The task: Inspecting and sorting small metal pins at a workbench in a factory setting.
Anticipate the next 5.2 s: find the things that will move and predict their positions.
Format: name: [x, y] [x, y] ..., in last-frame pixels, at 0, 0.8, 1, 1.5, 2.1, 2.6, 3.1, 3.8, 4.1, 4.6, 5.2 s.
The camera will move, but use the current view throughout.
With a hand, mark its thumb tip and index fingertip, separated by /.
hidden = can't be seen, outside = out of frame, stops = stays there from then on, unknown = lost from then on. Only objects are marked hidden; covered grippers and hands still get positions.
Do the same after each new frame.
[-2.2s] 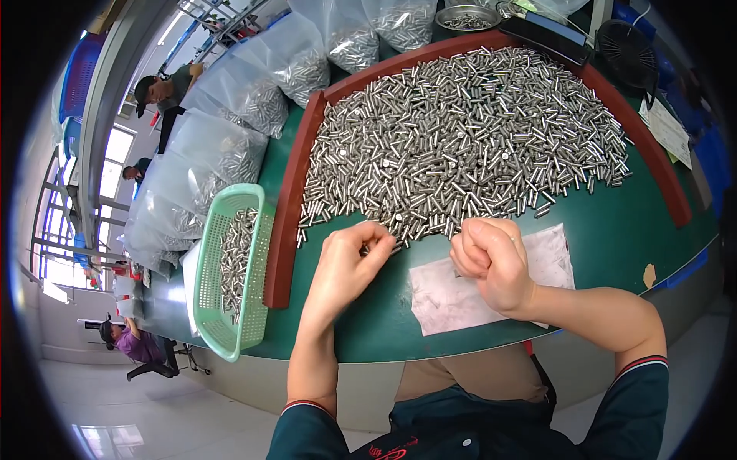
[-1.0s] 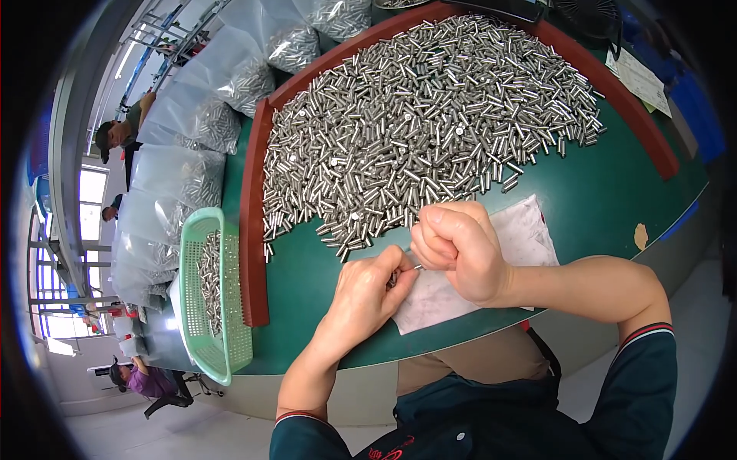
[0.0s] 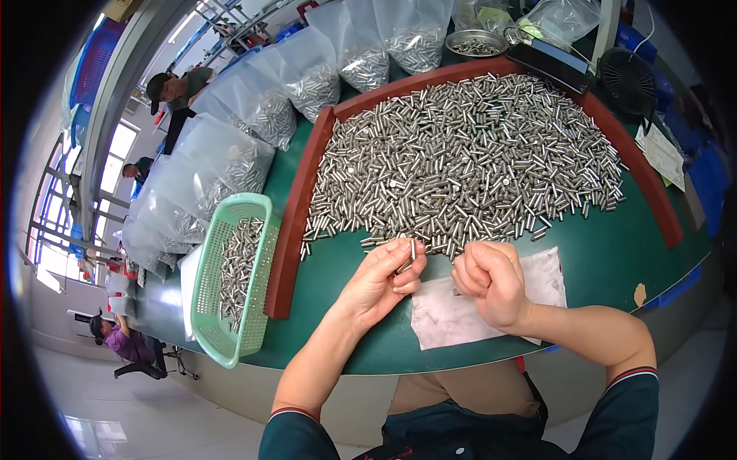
small steel pin: hidden hidden hidden [448, 288] [449, 289] [440, 281] [430, 272] hidden hidden hidden hidden
left hand: [405, 243]/[419, 252] [325, 246]/[318, 242] [376, 279]/[367, 274] [435, 294]/[433, 293] [436, 293]/[434, 292] [439, 294]/[435, 293] [423, 277]/[427, 265] [394, 272]/[389, 268] [402, 272]/[399, 266] [437, 301]/[436, 293] [439, 298]/[434, 296]

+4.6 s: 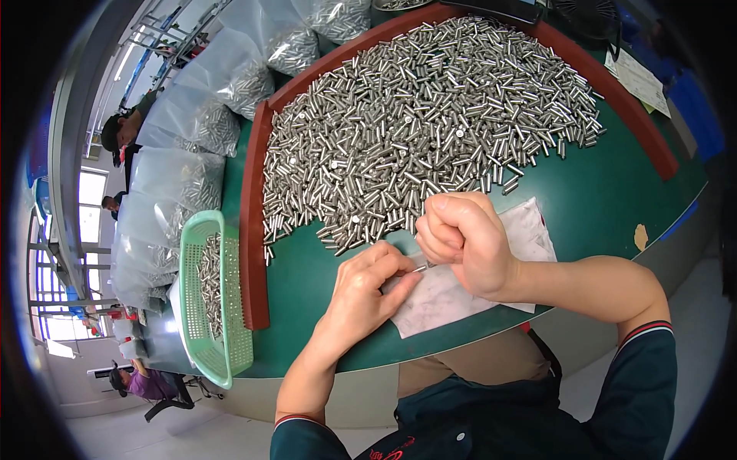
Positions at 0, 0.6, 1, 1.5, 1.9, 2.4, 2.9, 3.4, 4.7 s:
handful of metal pins: hidden hidden hidden [358, 264] [354, 261] [318, 253] hidden hidden hidden
small steel pin: [419, 269] [421, 270] [406, 257] [399, 252] [390, 248] hidden hidden hidden hidden
left hand: [410, 281]/[406, 272] [411, 276]/[405, 276] [397, 265]/[392, 266] [389, 254]/[391, 250] [385, 253]/[392, 246] [347, 239]/[343, 249] [362, 248]/[354, 246] [402, 282]/[402, 270] [417, 276]/[404, 276]
right hand: [434, 202]/[462, 242] [429, 222]/[454, 255] [447, 195]/[472, 241] [422, 239]/[456, 271] [427, 238]/[449, 269] [432, 218]/[461, 255] [431, 217]/[460, 255] [432, 207]/[461, 248] [422, 237]/[445, 268]

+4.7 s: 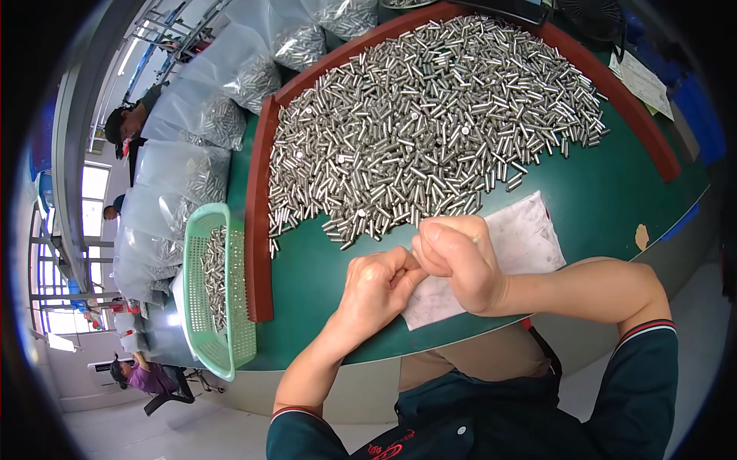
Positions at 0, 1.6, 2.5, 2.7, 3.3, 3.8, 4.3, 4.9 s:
small steel pin: hidden [420, 259] [408, 250] [381, 236] hidden hidden hidden hidden
left hand: [421, 272]/[409, 272] [406, 269]/[402, 267] [394, 254]/[394, 256] [369, 236]/[384, 231] [395, 245]/[391, 238] [408, 279]/[406, 267] [406, 271]/[400, 269] [408, 271]/[401, 273]
right hand: [427, 233]/[449, 264] [438, 201]/[463, 243] [424, 226]/[450, 260] [424, 221]/[452, 252] unknown

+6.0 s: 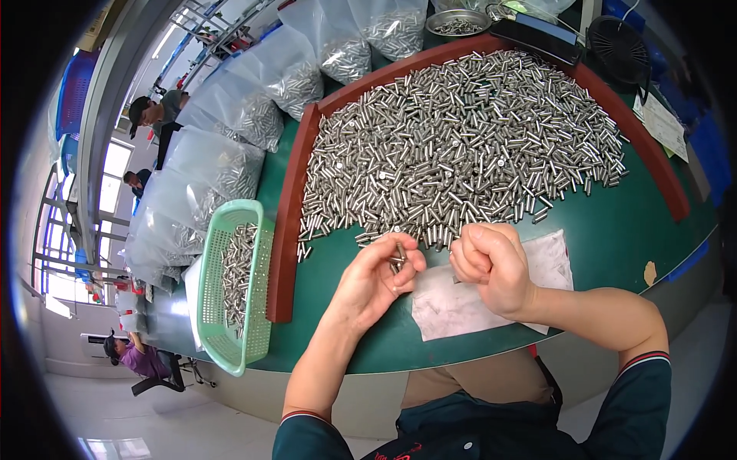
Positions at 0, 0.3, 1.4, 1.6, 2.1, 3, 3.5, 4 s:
handful of metal pins: [395, 264] [363, 261] hidden hidden hidden hidden [385, 261] [402, 281]
left hand: [389, 239]/[404, 250] [392, 251]/[389, 251] [420, 274]/[415, 270] [432, 285]/[427, 283] [433, 285]/[427, 283] [417, 267]/[416, 269] [384, 235]/[398, 256] [424, 282]/[420, 277]
right hand: [469, 230]/[488, 268] [469, 230]/[487, 268] [466, 232]/[487, 267] [479, 227]/[493, 266] [473, 227]/[487, 267] [462, 244]/[479, 280] [462, 237]/[479, 272] [465, 235]/[481, 273]

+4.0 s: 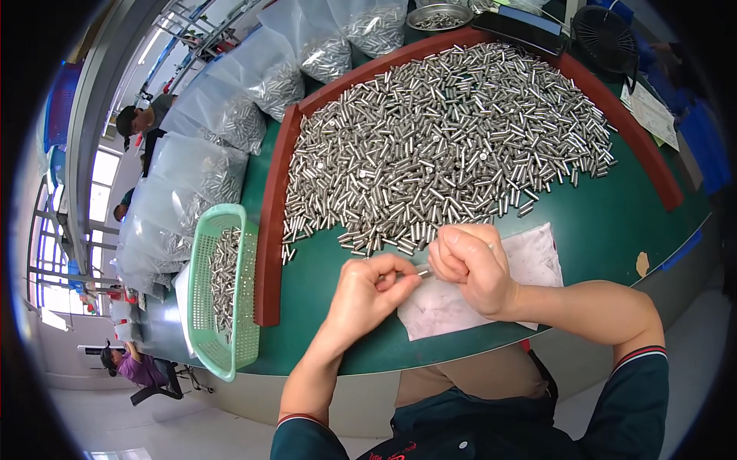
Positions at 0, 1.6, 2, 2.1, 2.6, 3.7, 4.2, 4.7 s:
handful of metal pins: [387, 279] hidden [377, 269] [379, 270] hidden hidden hidden [359, 257]
small steel pin: [423, 273] [396, 251] [394, 247] [390, 254] hidden hidden hidden hidden
left hand: [409, 279]/[405, 275] [386, 254]/[392, 252] [385, 249]/[404, 245] [376, 240]/[396, 245] [400, 262]/[396, 255] [424, 282]/[415, 283] [390, 246]/[405, 244] [387, 243]/[389, 252]

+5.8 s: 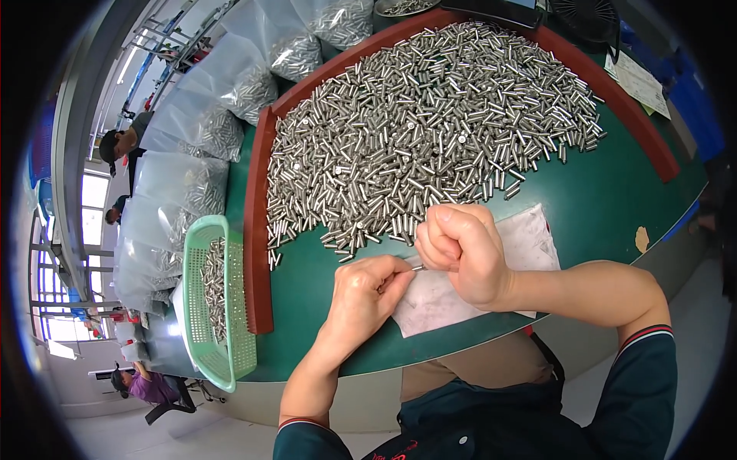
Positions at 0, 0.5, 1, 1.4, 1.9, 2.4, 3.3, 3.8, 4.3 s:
handful of metal pins: [383, 285] [386, 288] [385, 286] [369, 262] [352, 250] [349, 262] hidden hidden hidden
small steel pin: [418, 268] [419, 269] [418, 268] [392, 261] hidden hidden hidden hidden hidden
left hand: [404, 275]/[400, 274] [408, 277]/[401, 278] [407, 276]/[400, 275] [388, 263]/[389, 260] [338, 225]/[357, 233] [370, 240]/[378, 239] [417, 277]/[404, 273] [417, 282]/[401, 277] [417, 282]/[401, 280]
right hand: [438, 210]/[457, 253] [432, 218]/[454, 259] [435, 211]/[458, 252] [435, 214]/[458, 254] [450, 225]/[471, 264] [457, 222]/[477, 261] [454, 196]/[475, 242] unknown

